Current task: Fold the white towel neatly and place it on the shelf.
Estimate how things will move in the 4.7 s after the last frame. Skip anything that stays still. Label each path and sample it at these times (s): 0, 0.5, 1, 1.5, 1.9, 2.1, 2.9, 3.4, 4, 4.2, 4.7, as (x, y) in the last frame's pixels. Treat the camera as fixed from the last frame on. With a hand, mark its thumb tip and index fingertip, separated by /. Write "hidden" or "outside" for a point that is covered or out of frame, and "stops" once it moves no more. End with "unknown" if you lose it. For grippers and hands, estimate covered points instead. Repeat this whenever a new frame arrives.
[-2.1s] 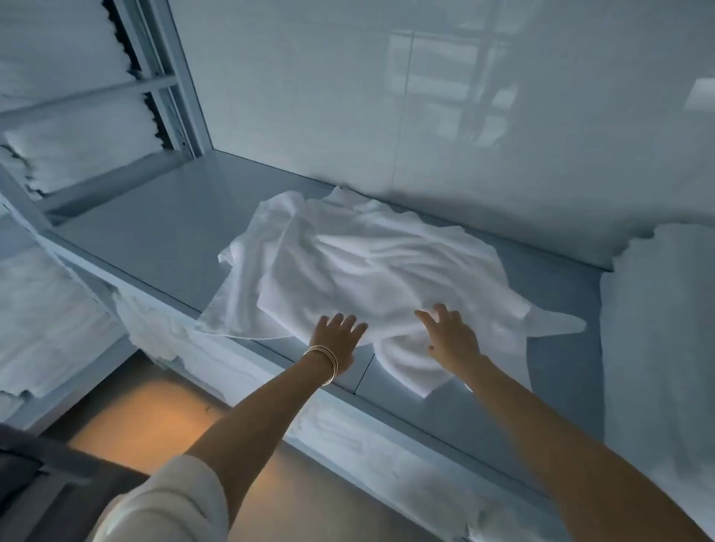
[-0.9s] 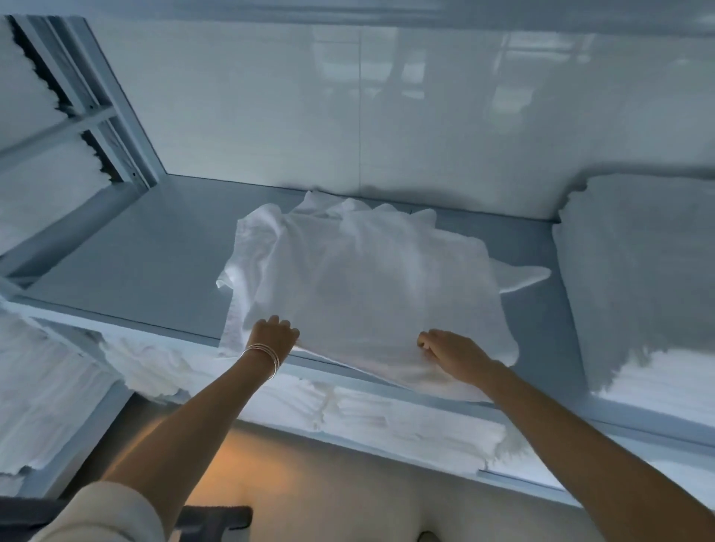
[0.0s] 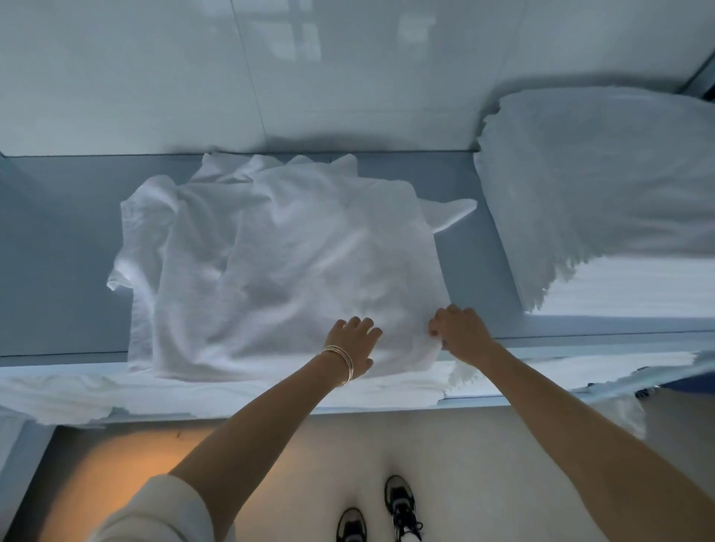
white bath towel: (296, 274) (299, 268) (294, 264) (320, 274) (307, 271) (301, 274) (267, 277) (244, 278) (255, 285) stops
left hand: (371, 353)/(378, 323) (380, 309)/(388, 300) (284, 335)/(285, 327) (234, 343)/(251, 318) (149, 350)/(166, 322) (156, 363)/(170, 329) outside/(1, 339) outside (66, 328)/(60, 282) (130, 301)/(140, 259) (326, 333)/(349, 295)
right hand: (439, 330)/(431, 322) (424, 321)/(419, 306) (400, 282)/(394, 292) (467, 296)/(461, 296) (285, 318)/(273, 314) (227, 329)/(214, 313) (208, 347)/(199, 320) (137, 308)/(129, 296) (229, 327)/(223, 306) (263, 324)/(253, 304) (413, 370)/(399, 339)

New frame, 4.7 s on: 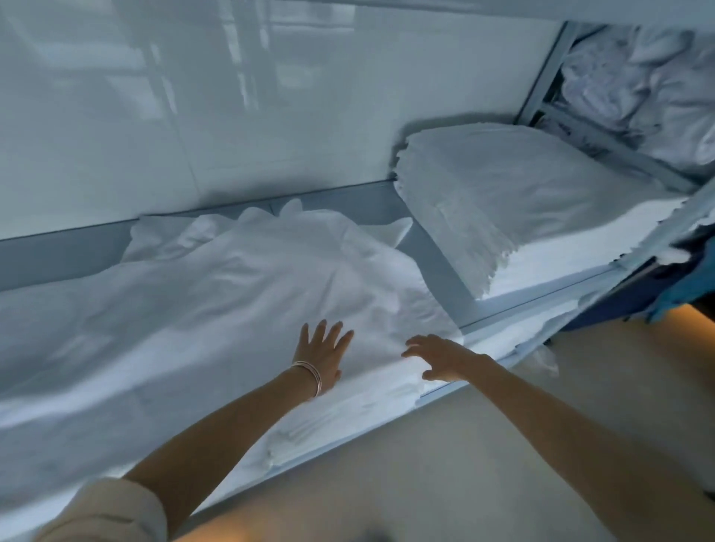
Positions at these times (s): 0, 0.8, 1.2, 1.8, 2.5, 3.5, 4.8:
white bath towel: (190, 352) (190, 352) (190, 352) (181, 360) (142, 360) (161, 394) (136, 375)
left hand: (339, 365)/(349, 324) (419, 350)/(444, 333) (438, 351)/(458, 331) (426, 328)/(428, 324) (285, 364)/(287, 383) outside outside
right hand: (423, 371)/(401, 350) (475, 316)/(451, 300) (453, 291)/(428, 288) (425, 284)/(400, 291) (304, 264)/(299, 270) (0, 337)/(0, 337) outside

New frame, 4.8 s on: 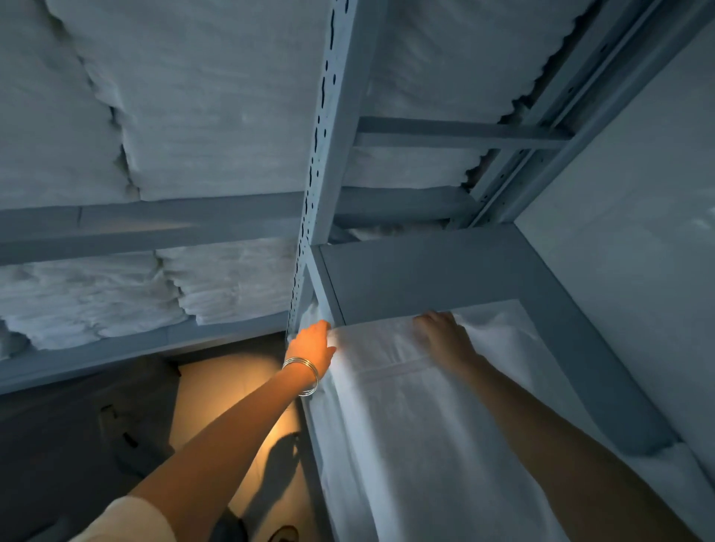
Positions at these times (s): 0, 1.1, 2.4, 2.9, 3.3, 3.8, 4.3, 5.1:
white bath towel: (452, 425) (463, 442) (469, 446) (469, 457) (458, 467) (471, 478) (488, 516) (498, 512)
left hand: (333, 344)/(328, 325) (434, 402)/(444, 370) (467, 400)/(474, 374) (465, 399)/(473, 370) outside/(566, 508) outside/(550, 512) outside outside
right hand: (432, 334)/(417, 320) (513, 346)/(517, 309) (580, 414)/(585, 412) (627, 480)/(621, 452) (617, 497)/(631, 476) outside outside outside

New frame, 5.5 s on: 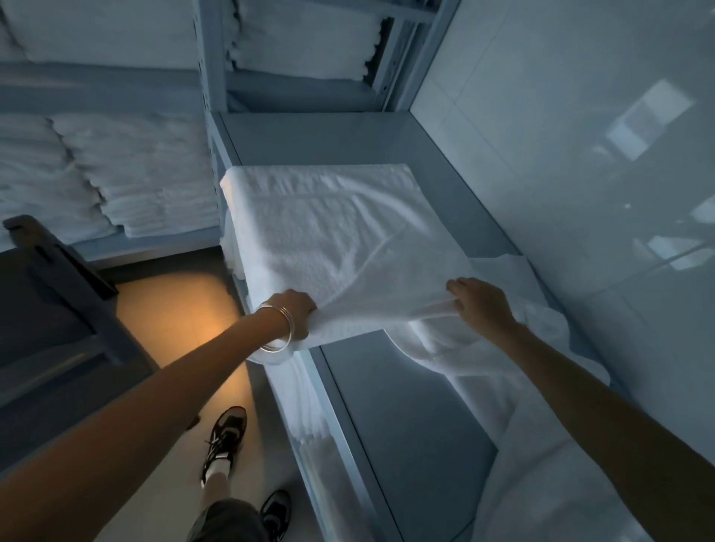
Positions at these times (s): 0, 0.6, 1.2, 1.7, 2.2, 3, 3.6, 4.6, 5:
white bath towel: (341, 251) (328, 230) (333, 213) (324, 211) (327, 214) (312, 200) (308, 194) (304, 201) (311, 205)
left hand: (298, 326)/(308, 318) (230, 235)/(234, 237) (218, 170)/(216, 171) (219, 165)/(206, 167) (240, 182)/(226, 178) (237, 251)/(221, 240) (222, 235)/(215, 224) (160, 232)/(178, 228) (217, 207)/(221, 224)
right hand: (462, 299)/(455, 292) (431, 234)/(434, 226) (443, 168)/(444, 172) (409, 168)/(421, 158) (402, 190)/(420, 189) (256, 166)/(263, 157) (265, 155)/(281, 150) (367, 167)/(377, 162) (383, 182)/(380, 173)

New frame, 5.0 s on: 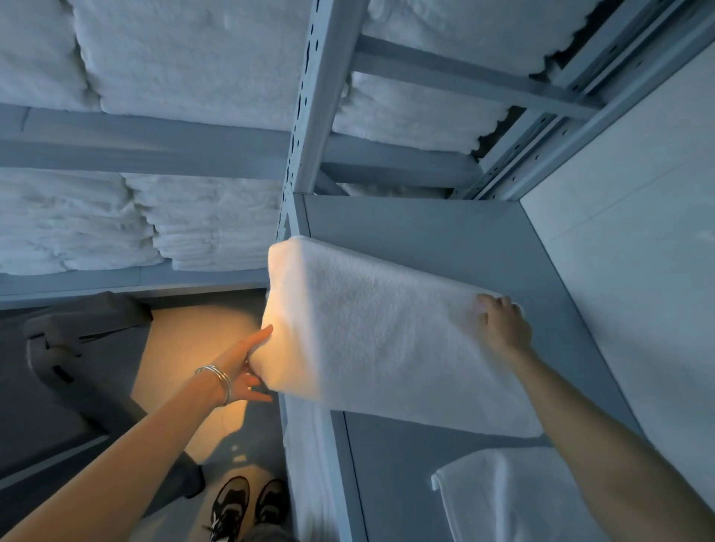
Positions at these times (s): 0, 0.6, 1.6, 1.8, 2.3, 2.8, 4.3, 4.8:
white bath towel: (391, 338) (389, 344) (464, 357) (460, 350) (394, 300) (388, 273) (504, 506) (504, 506)
white bath towel with label: (520, 497) (520, 497) (520, 497) (520, 497) (520, 497) (520, 497) (520, 497) outside
left hand: (277, 335)/(277, 350) (272, 337)/(281, 296) (429, 410)/(452, 345) (362, 411)/(405, 392) (347, 405)/(367, 344) (349, 317)/(364, 286) outside outside
right hand: (485, 315)/(481, 298) (370, 289)/(365, 286) (493, 347)/(502, 348) (466, 372)/(488, 360) (430, 396)/(424, 345) (384, 382)/(393, 340) outside outside

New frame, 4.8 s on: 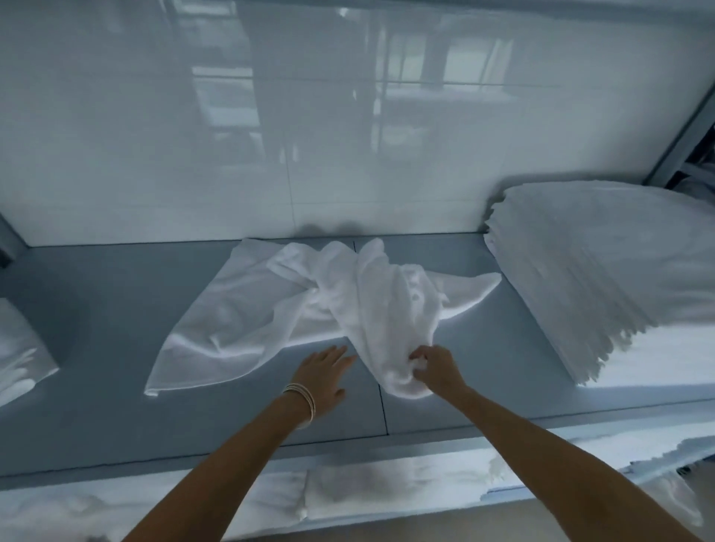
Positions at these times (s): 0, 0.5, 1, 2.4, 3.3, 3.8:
white bath towel with label: (330, 307) (343, 298) (334, 325) (232, 338) (294, 352) (301, 346)
left hand: (346, 383)/(356, 344) (376, 362)/(373, 348) (297, 405)/(298, 351) outside (178, 362)/(199, 342) (184, 335)/(189, 308)
right hand: (417, 375)/(411, 359) (422, 342)/(403, 312) (374, 344)/(376, 344) (187, 310)/(171, 293) (332, 342)/(329, 341) (265, 343)/(252, 330)

